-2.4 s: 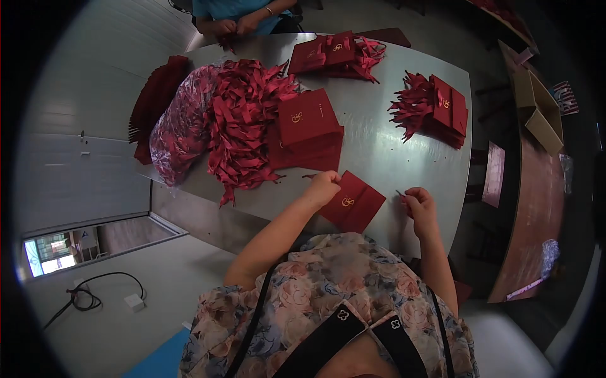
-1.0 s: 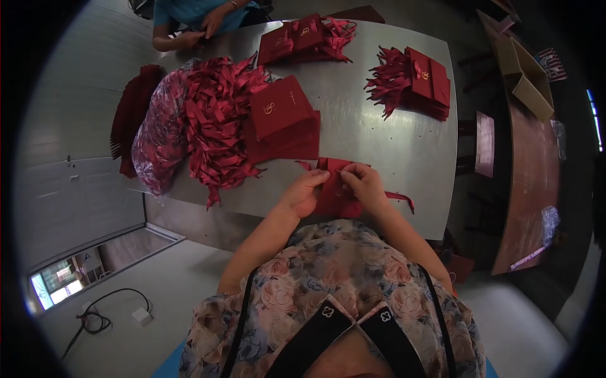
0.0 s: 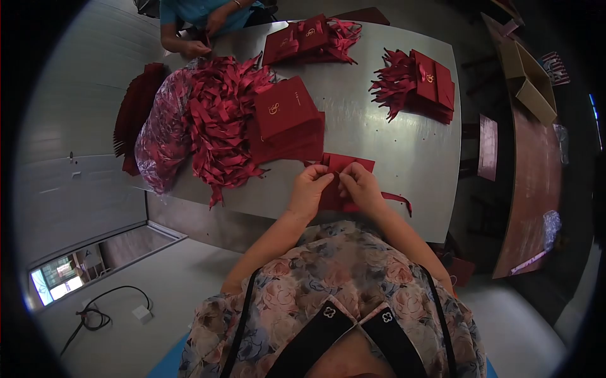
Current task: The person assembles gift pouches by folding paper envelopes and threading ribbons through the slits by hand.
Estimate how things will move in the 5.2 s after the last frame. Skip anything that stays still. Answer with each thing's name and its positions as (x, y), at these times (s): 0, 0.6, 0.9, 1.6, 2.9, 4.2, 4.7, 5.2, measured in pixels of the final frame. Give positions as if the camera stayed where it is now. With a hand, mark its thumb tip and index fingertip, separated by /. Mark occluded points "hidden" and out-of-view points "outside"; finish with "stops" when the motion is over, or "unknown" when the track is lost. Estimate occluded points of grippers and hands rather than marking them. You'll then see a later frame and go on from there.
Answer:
red paper gift bag with gold logo: (341, 184) (337, 188) (337, 193) (338, 194) (339, 190) (337, 194) (332, 196) (337, 185)
red satin ribbon: (388, 196) (383, 185) (388, 197) (388, 198) (387, 197) (365, 162) (333, 183) (365, 192)
left hand: (331, 174)/(330, 170) (330, 174)/(329, 173) (329, 175)/(332, 174) (329, 174)/(334, 172) (331, 178)/(333, 171) (318, 181)/(324, 172) (285, 166)/(288, 162) (314, 195)/(313, 196)
right hand: (342, 175)/(343, 177) (335, 176)/(343, 172) (341, 172)/(343, 175) (342, 183)/(345, 185) (340, 179)/(347, 181) (390, 169)/(380, 162) (347, 190)/(339, 188) (377, 199)/(370, 190)

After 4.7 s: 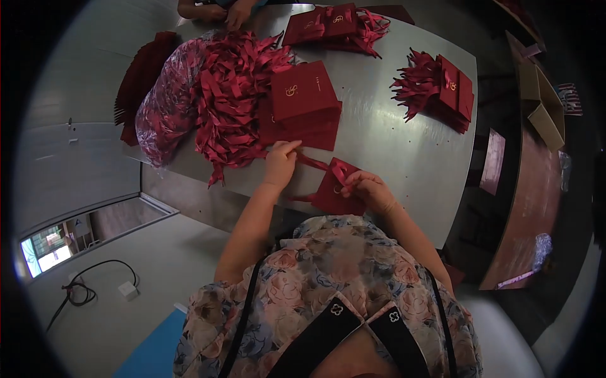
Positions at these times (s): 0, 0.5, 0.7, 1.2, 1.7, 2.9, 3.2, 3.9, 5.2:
red paper gift bag with gold logo: (341, 189) (347, 178) (349, 161) (355, 167) (354, 162) (351, 153) (355, 151) (353, 151) (356, 158)
red satin ribbon: (344, 176) (378, 190) (362, 181) (376, 167) (351, 158) (351, 152) (351, 152) (349, 150) (352, 156)
left hand: (295, 152)/(299, 148) (321, 185)/(320, 186) (323, 170)/(321, 172) (327, 171)/(325, 170) (328, 169)/(328, 169) (329, 164)/(326, 161) (331, 163)/(331, 155) (330, 163)/(328, 157) (331, 168)/(333, 166)
right hand: (357, 184)/(349, 181) (389, 199)/(383, 188) (389, 209)/(383, 205) (396, 180)/(395, 176) (352, 178)/(349, 175) (346, 186)/(344, 179) (345, 179)/(343, 178) (345, 172)/(344, 177) (341, 173)/(340, 182)

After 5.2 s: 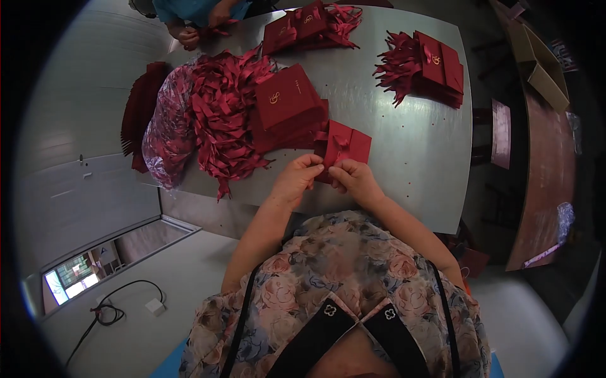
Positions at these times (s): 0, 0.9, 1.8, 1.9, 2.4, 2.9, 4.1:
red paper gift bag with gold logo: (345, 152) (346, 151) (343, 151) (341, 155) (337, 161) (330, 161) (325, 162)
red satin ribbon: (340, 151) (342, 141) (339, 142) (335, 148) (328, 165) (316, 168) (300, 186)
left hand: (321, 167)/(323, 164) (323, 164)/(325, 161) (319, 165)/(326, 160) (318, 165)/(324, 160) (321, 183)/(324, 181) (324, 186)/(333, 178) (284, 186)/(281, 185)
right hand: (331, 169)/(333, 179) (339, 156)/(348, 161) (330, 165)/(339, 168) (331, 161)/(340, 164) (342, 165)/(344, 163) (346, 150)/(348, 145) (327, 163)/(325, 154)

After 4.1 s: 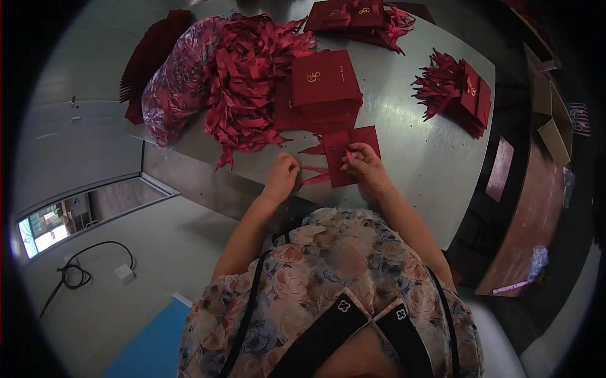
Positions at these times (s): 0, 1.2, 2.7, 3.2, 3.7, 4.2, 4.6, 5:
red paper gift bag with gold logo: (351, 156) (345, 162) (496, 93) (471, 94) stops
red satin ribbon: (315, 174) (308, 183) (478, 68) (457, 83) (466, 83) stops
red paper gift bag with gold logo: (324, 77) (324, 77) (324, 77) (324, 77) (324, 77) (327, 78) (349, 122) (339, 164)
left hand: (297, 170)/(295, 168) (285, 187)/(285, 182) (312, 177)/(309, 181) (293, 186)/(291, 189) (286, 166)/(285, 169) (314, 90)/(295, 87) (314, 120)/(314, 107) (318, 163)/(313, 149)
right hand: (352, 157)/(350, 148) (351, 154)/(346, 153) (512, 113)/(512, 105) (490, 102)/(492, 101) (426, 132)/(431, 124) (392, 156)/(394, 147) stops

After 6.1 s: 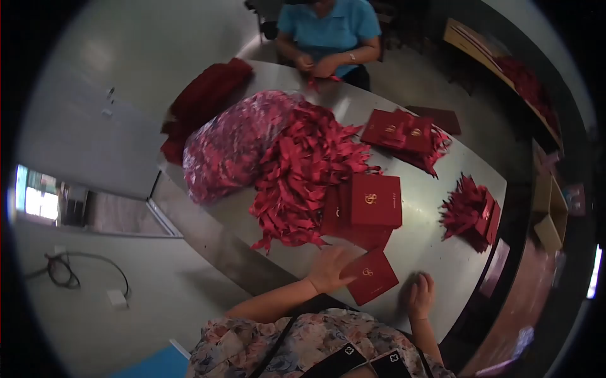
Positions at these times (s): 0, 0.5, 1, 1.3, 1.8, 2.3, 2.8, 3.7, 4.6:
left hand: (351, 275)/(351, 253) (349, 286)/(366, 265) (344, 286)/(358, 261) (345, 287)/(357, 262) (349, 282)/(361, 264) (351, 284)/(367, 264) (352, 281)/(365, 265) (351, 285)/(363, 262) (351, 287)/(360, 268)
right hand: (416, 287)/(422, 278) (356, 341)/(359, 344) unknown

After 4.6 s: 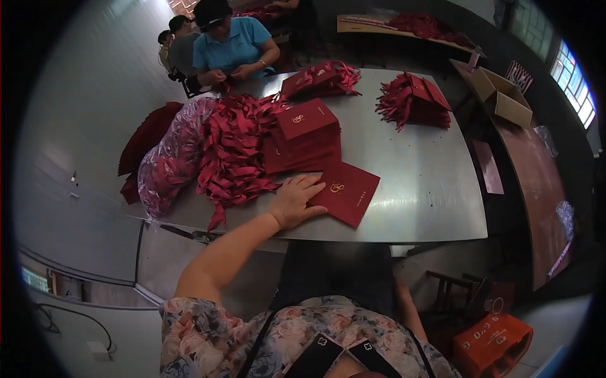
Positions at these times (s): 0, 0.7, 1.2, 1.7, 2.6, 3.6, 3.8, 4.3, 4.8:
stack of flat red paper bags: (309, 130) (309, 130) (309, 130) (309, 130) (309, 130) (309, 126) (298, 130) (291, 128) (287, 121)
red satin ribbon: hidden hidden hidden hidden (321, 66) (416, 169) (406, 160) (399, 153) (402, 155)
left hand: (324, 211)/(322, 184) (323, 212)/(317, 188) (318, 213)/(313, 191) (319, 211)/(316, 190) (320, 209)/(314, 186) (308, 148)/(300, 122) (292, 151)/(288, 128) (305, 166)/(305, 131) (296, 158)/(300, 127)

